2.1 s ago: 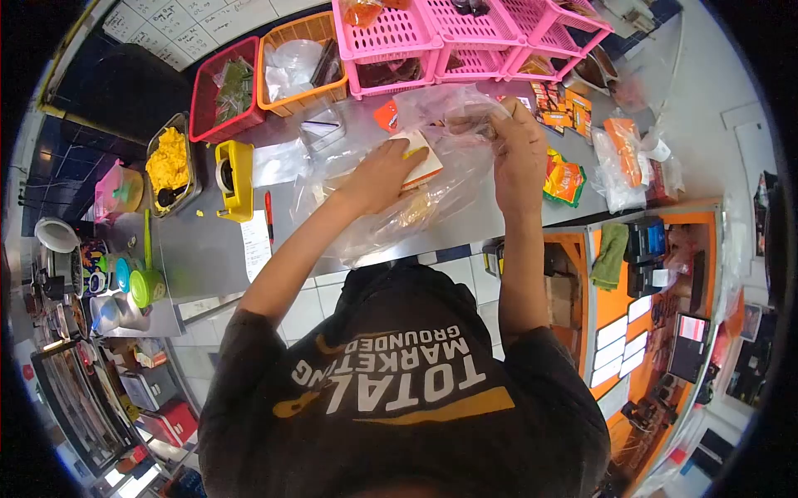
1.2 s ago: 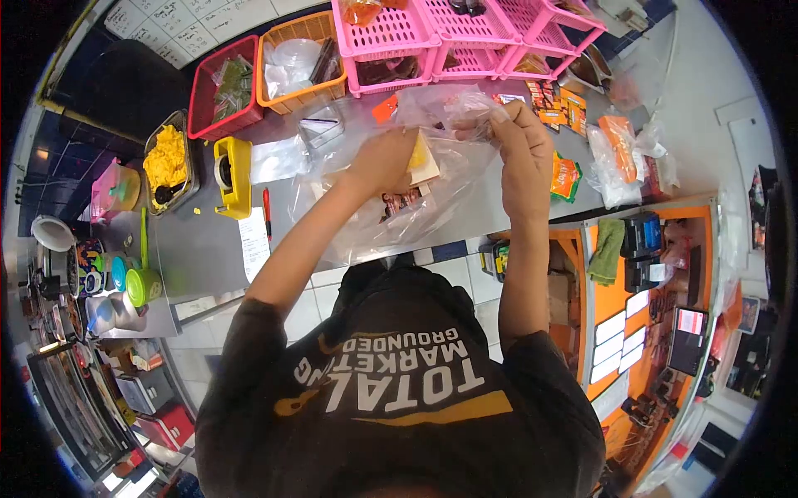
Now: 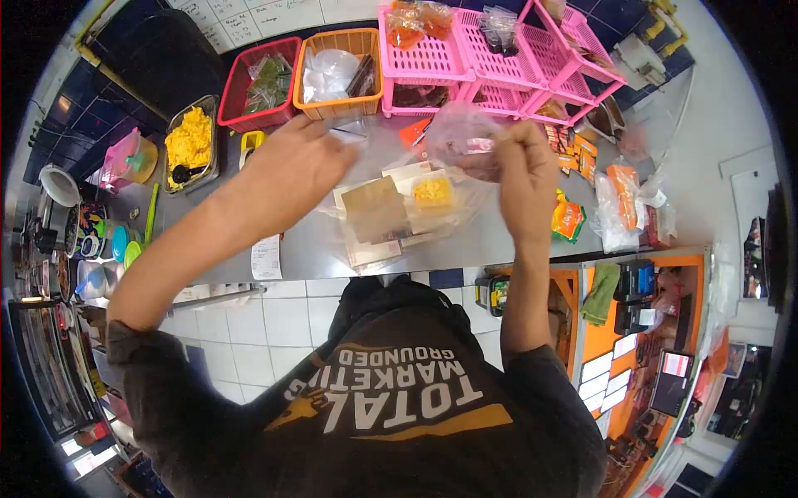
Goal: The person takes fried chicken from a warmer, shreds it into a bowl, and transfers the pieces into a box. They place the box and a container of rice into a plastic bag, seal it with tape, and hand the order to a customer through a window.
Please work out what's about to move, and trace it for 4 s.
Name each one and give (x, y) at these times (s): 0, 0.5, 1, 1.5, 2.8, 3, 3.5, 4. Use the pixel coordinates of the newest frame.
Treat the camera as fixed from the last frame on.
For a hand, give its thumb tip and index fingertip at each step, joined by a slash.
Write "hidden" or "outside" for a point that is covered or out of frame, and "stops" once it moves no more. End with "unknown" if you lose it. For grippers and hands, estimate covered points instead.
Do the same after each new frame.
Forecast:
clear plastic takeaway bag: (411, 199) (398, 214) (395, 204) (398, 200) (390, 245) (367, 250) (349, 231) (385, 230)
small white food box: (426, 193) (437, 201) (448, 208) (459, 208) (391, 184) (358, 198) (352, 290) (441, 223)
small packet of yellow sauce: (431, 192) (432, 197) (433, 200) hidden (412, 185) (396, 197) (385, 294) (457, 227)
brown paper-wrapped rice packet: (374, 208) hidden hidden hidden (365, 279) (361, 296) (332, 193) (364, 236)
left hand: (330, 182)/(343, 151) (389, 172)/(410, 157) (391, 225)/(392, 186) (402, 185)/(399, 171) (353, 209)/(376, 210) (327, 208)/(351, 202) (304, 195)/(332, 196) (329, 223)/(344, 213)
right hand: (497, 136)/(493, 145) (399, 218)/(407, 172) (385, 204)/(404, 174) (384, 233)/(408, 176) (373, 240)/(383, 206) (360, 242)/(373, 212) (361, 202)/(365, 195) (380, 211)/(375, 193)

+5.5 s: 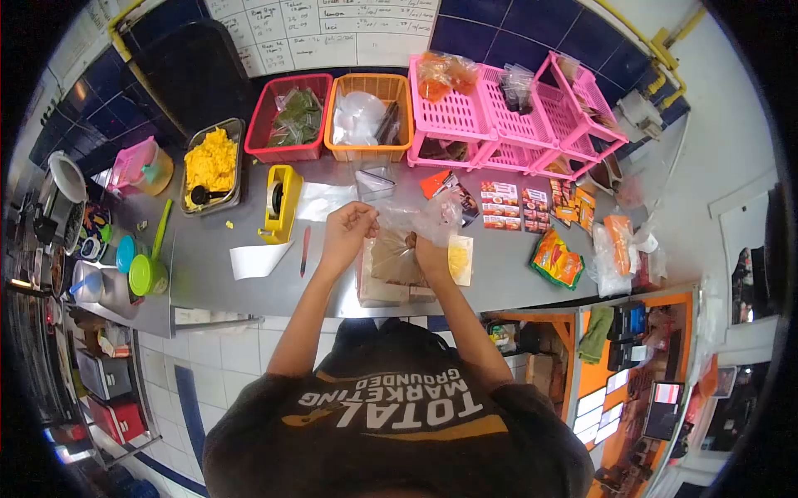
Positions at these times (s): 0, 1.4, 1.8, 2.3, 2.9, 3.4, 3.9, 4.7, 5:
white paper receipt: (258, 260) (258, 260) (258, 260) (258, 260) (258, 260) (258, 260) (258, 260) (281, 281) (258, 289)
left hand: (372, 212)/(377, 215) (415, 251)/(409, 246) (412, 247)/(408, 244) (416, 257)/(413, 256) (418, 257)/(414, 256) (420, 262)/(416, 258) (415, 263)/(411, 268) (279, 273)/(278, 281) (254, 277)/(260, 272)
right hand: (414, 223)/(410, 221) (423, 257)/(426, 250) (424, 252)/(431, 247) (432, 257)/(433, 252) (431, 255)/(427, 249) (429, 257)/(428, 254) (423, 258)/(429, 256) (309, 290)/(316, 288) (291, 256)/(298, 257)

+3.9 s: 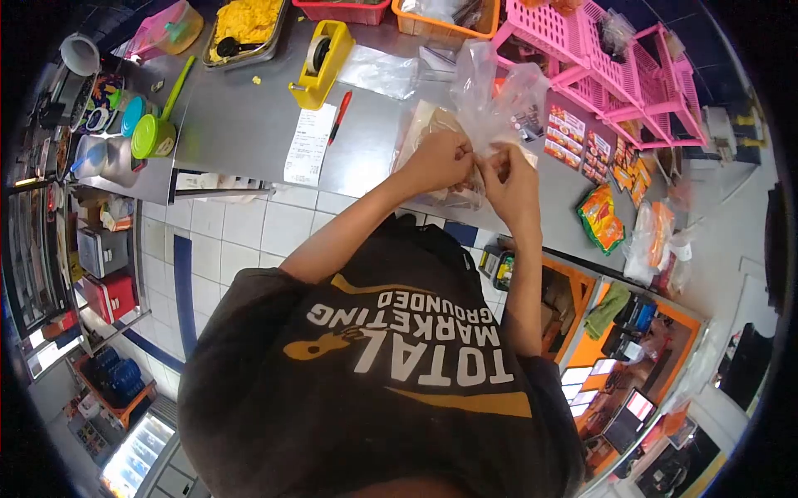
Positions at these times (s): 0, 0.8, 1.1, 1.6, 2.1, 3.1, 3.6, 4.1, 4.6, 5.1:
white paper receipt: (309, 144) (304, 146) (276, 151) (281, 112) (286, 111) (281, 128) (282, 134) (411, 203) (510, 152) (481, 148)
left hand: (473, 158)/(465, 163) (304, 138)/(300, 146) (273, 137)/(281, 133) (292, 110)/(295, 108) (307, 111)/(308, 106) (288, 128)/(293, 119) (290, 132)/(296, 127) (402, 227)/(389, 233) (500, 180)/(494, 183) (473, 174)/(460, 153)
right hand: (486, 155)/(492, 156) (336, 160)/(344, 160) (323, 118)/(331, 121) (312, 83)/(318, 91) (285, 115)/(286, 123) (302, 96)/(303, 109) (313, 105)/(323, 114) (466, 195)/(462, 194) (530, 127)/(532, 124) (476, 120)/(477, 118)

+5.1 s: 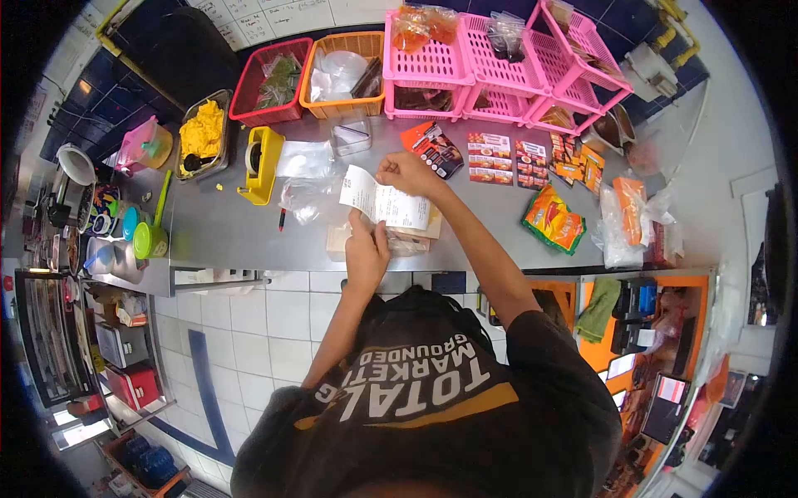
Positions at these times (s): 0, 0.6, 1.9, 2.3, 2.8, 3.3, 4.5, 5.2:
clear plastic takeaway bag: (368, 222) (368, 222) (432, 236) (507, 302) (602, 339) (675, 379) hidden hidden
small white food box: (429, 222) (429, 222) hidden hidden (607, 349) (653, 369) (713, 445) (713, 442)
small packet of yellow sauce: hidden hidden hidden hidden (599, 352) (655, 382) hidden hidden
white paper receipt: (384, 200) (381, 201) (436, 220) (521, 283) (619, 330) (696, 374) hidden hidden
left hand: (379, 225)/(363, 211) (372, 235)/(361, 214) (391, 184)/(395, 176) (517, 262)/(516, 230) (657, 289)/(657, 279) unknown
right hand: (380, 177)/(383, 175) (379, 184)/(382, 180) (631, 401)/(638, 398) (637, 393)/(643, 392) (638, 392)/(644, 391) unknown

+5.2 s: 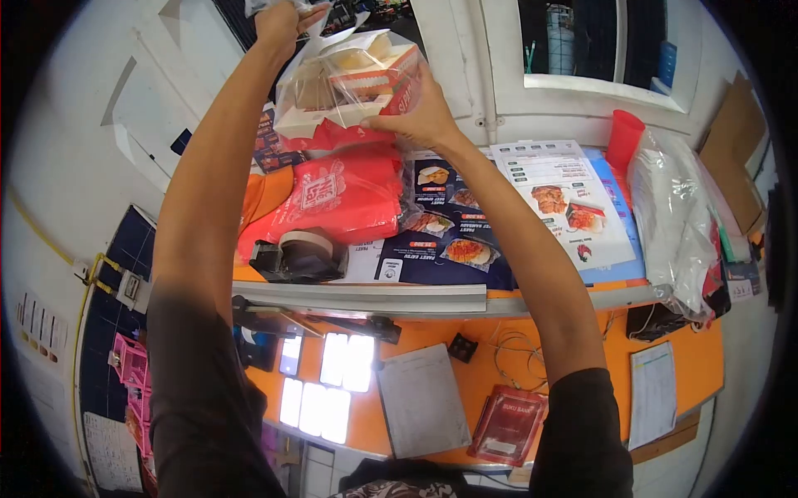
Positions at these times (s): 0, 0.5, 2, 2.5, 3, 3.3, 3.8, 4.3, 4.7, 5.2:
clear plastic takeaway bag: (349, 90) (349, 88) (351, 78) (354, 75) (330, 113) hidden hidden hidden hidden hidden
small white food box: (368, 75) (382, 59) (373, 55) (382, 56) hidden hidden hidden hidden hidden hidden
small packet of yellow sauce: (347, 65) (381, 49) (365, 42) (375, 41) hidden hidden hidden hidden hidden hidden
brown paper-wrapped rice packet: (312, 87) (328, 89) hidden (324, 73) hidden hidden hidden hidden hidden hidden
left hand: (291, 2)/(294, 4) (323, 1)/(317, 15) (309, 31)/(314, 26) (314, 92)/(306, 96) (224, 132)/(242, 113) unknown
right hand: (370, 113)/(399, 64) (351, 128)/(416, 68) (344, 104)/(414, 63) (398, 76)/(418, 69) (455, 103)/(482, 81) (540, 320)/(568, 270) (372, 487)/(368, 476) (385, 487)/(394, 479) (496, 444)/(531, 438) (516, 431)/(537, 431)

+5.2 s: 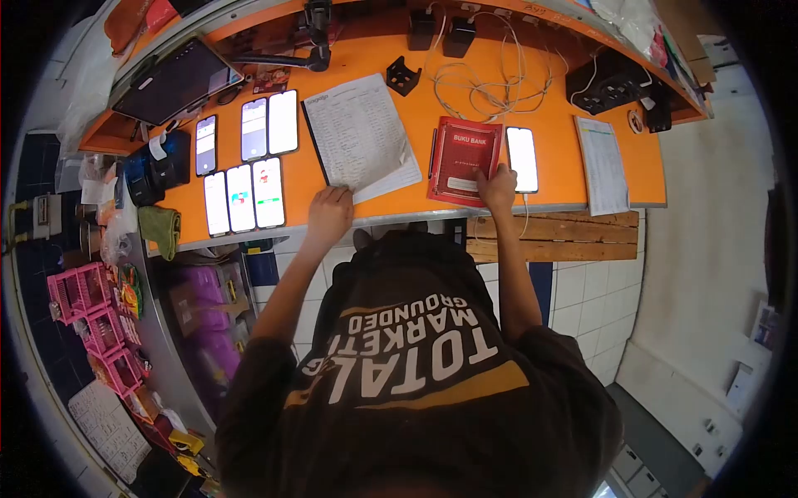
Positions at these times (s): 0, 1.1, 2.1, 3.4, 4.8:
red bank booklet: (465, 162) (457, 164) (366, 147) hidden hidden
white handwritten ledger notebook: (360, 137) (363, 149) (338, 146) (360, 149) outside
left hand: (352, 203)/(349, 194) (332, 209)/(329, 197) (324, 213)/(322, 203) (330, 182)/(317, 173) (349, 179)/(366, 177)
right hand: (476, 170)/(497, 172) (485, 170)/(506, 152) (354, 181)/(377, 152) (384, 160)/(405, 147) outside

